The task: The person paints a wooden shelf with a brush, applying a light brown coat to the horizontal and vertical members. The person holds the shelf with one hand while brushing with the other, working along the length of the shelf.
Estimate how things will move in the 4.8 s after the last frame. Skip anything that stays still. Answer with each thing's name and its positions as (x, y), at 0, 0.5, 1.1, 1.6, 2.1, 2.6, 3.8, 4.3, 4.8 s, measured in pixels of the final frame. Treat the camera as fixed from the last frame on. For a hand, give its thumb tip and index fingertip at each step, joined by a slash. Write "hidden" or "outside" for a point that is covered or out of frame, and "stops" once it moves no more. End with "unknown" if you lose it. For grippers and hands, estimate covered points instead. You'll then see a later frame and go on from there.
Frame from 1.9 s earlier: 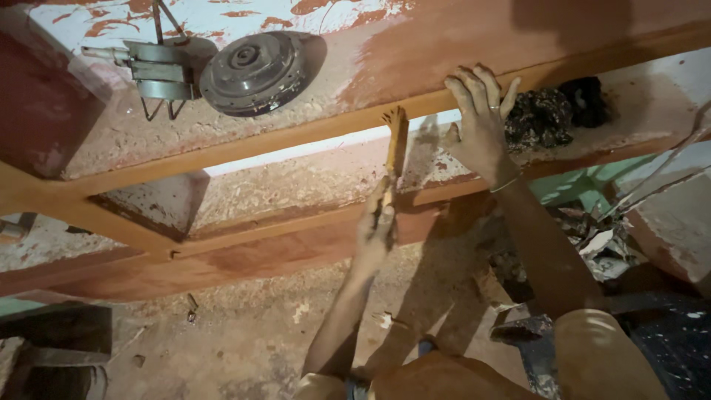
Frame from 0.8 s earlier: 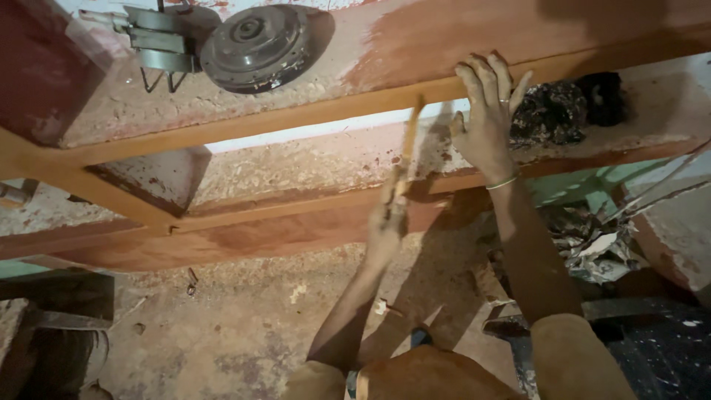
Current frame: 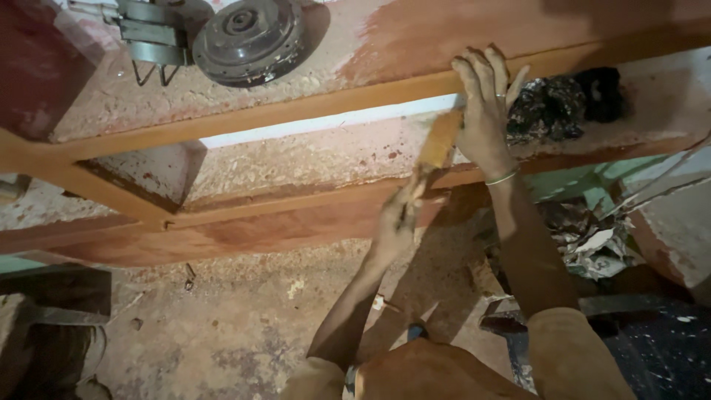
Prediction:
paintbrush coated in light brown paint: (431, 158) (406, 144) (414, 122) (413, 166) (340, 153) (284, 166) (228, 178) (397, 152) (165, 198)
left hand: (410, 204)/(409, 177) (399, 192)/(396, 158) (407, 184)/(404, 152) (405, 214)/(404, 190) (341, 194)/(330, 180) (311, 203)/(290, 190) (263, 207)/(242, 194) (389, 196)/(382, 167) (207, 221)/(172, 207)
right hand: (454, 104)/(456, 62) (457, 113)/(456, 60) (459, 114)/(458, 61) (458, 113)/(457, 62) (443, 115)/(458, 63) (458, 114)/(460, 66) (454, 111)/(460, 63) (453, 108)/(463, 63) (458, 101)/(463, 67)

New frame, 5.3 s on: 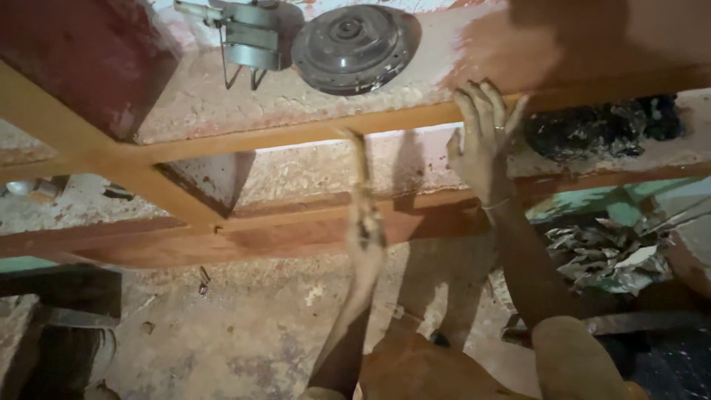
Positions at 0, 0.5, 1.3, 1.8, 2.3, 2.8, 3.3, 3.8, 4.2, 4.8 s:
paintbrush coated in light brown paint: (362, 178) (284, 195) (363, 179) (245, 191) (320, 185) (306, 189) (297, 187) (365, 180) (207, 198) (381, 182)
left hand: (372, 218)/(363, 196) (303, 228)/(278, 206) (361, 223)/(348, 193) (278, 226)/(242, 206) (335, 217)/(319, 190) (324, 220)/(299, 197) (321, 215)/(297, 192) (369, 220)/(355, 191) (266, 225)/(231, 214) (367, 231)/(359, 203)

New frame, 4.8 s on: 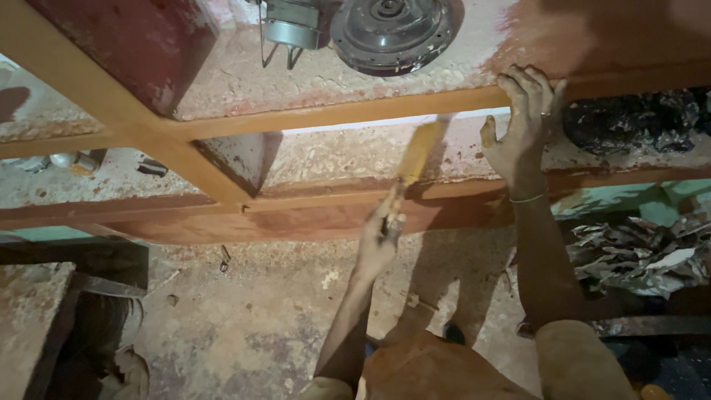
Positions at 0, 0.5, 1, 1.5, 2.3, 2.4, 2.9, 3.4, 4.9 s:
paintbrush coated in light brown paint: (412, 167) (265, 179) (407, 160) (297, 167) (328, 165) (294, 174) (449, 160) (302, 170) (396, 158)
left hand: (395, 215)/(388, 187) (308, 205)/(277, 189) (398, 209)/(390, 180) (329, 198)/(301, 180) (353, 201)/(329, 180) (334, 202)/(308, 186) (433, 208)/(433, 184) (338, 202)/(313, 184) (393, 201)/(384, 171)

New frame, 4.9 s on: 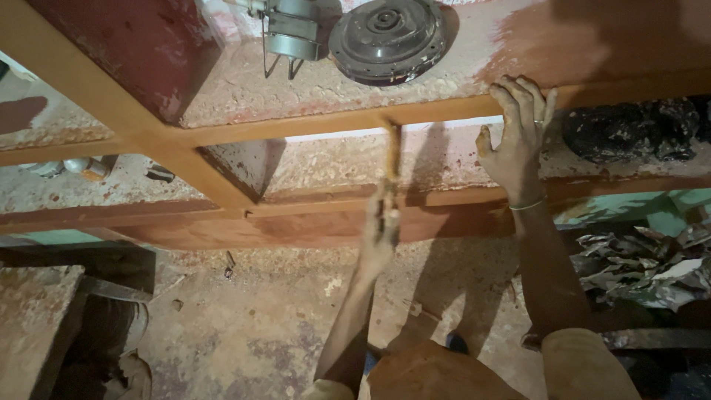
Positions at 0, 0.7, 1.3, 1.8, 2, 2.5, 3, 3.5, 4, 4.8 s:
paintbrush coated in light brown paint: (392, 167) (281, 184) (414, 163) (281, 182) (346, 164) (551, 153) (343, 186) (522, 151) (394, 158) (550, 144)
left hand: (389, 208)/(380, 179) (325, 209)/(301, 194) (401, 210)/(395, 182) (319, 205)/(292, 191) (369, 201)/(346, 178) (516, 199)/(511, 167) (384, 208)/(355, 190) (510, 199)/(501, 169) (427, 197)/(397, 175) (537, 196)/(533, 167)
right hand: (484, 128)/(492, 89) (483, 129)/(492, 87) (483, 129)/(490, 86) (481, 132)/(491, 85) (519, 119)/(543, 74) (573, 113)/(593, 65) (564, 114)/(592, 65) (563, 113)/(588, 69) (571, 112)/(599, 62) (584, 115)/(621, 61)

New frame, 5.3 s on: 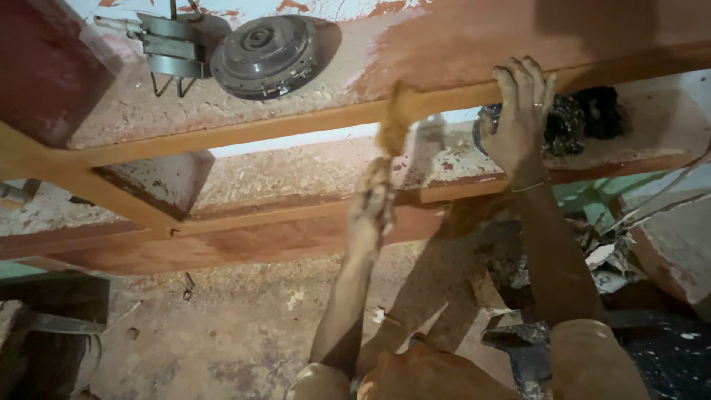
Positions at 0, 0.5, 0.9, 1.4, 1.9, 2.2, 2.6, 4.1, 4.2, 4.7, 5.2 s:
paintbrush coated in light brown paint: (391, 138) (256, 174) (377, 159) (183, 187) (212, 188) (276, 185) (156, 194) (143, 191) (100, 211) (227, 190) (237, 188)
left hand: (381, 188)/(376, 161) (290, 209)/(267, 191) (371, 208)/(364, 181) (208, 224)/(192, 205) (225, 219)/(224, 203) (267, 235)/(265, 211) (162, 236)/(158, 214) (157, 235)/(149, 213) (125, 245)/(109, 227) (233, 230)/(223, 208) (238, 234)/(235, 211)
right hand: (484, 115)/(499, 75) (482, 112)/(496, 74) (489, 113)/(500, 78) (493, 117)/(504, 83) (333, 159)/(328, 115) (303, 148)/(296, 109) (306, 147)/(300, 113) (302, 145)/(299, 114) (302, 145)/(298, 111) (303, 149)/(298, 114) (309, 148)/(300, 114)

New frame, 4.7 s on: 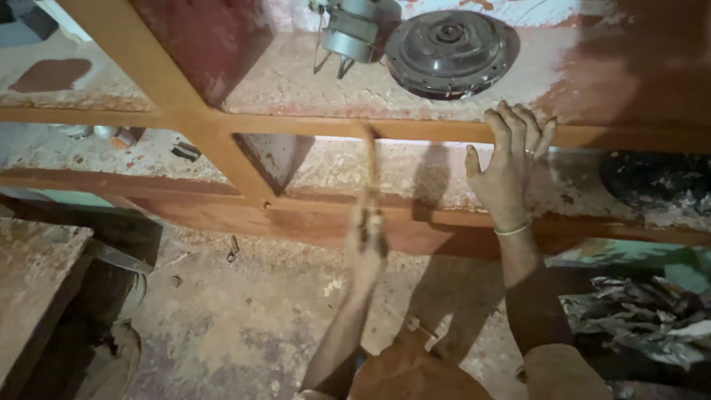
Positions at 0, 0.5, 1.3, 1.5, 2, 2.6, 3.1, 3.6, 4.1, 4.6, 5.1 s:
paintbrush coated in light brown paint: (372, 178) (388, 178) (430, 180) (431, 183) (309, 178) (382, 176) (340, 163) (241, 164) (390, 183) (198, 178) (409, 183)
left hand: (373, 220)/(361, 195) (383, 225)/(377, 200) (415, 232)/(410, 206) (417, 236)/(411, 209) (322, 227)/(307, 203) (375, 222)/(370, 195) (342, 208)/(336, 185) (268, 203)/(249, 183) (369, 219)/(371, 198) (225, 216)/(205, 195) (379, 227)/(381, 199)
right hand: (469, 152)/(487, 116) (476, 152)/(489, 117) (494, 155)/(490, 115) (494, 160)/(489, 116) (487, 156)/(485, 114) (490, 147)/(492, 115) stops

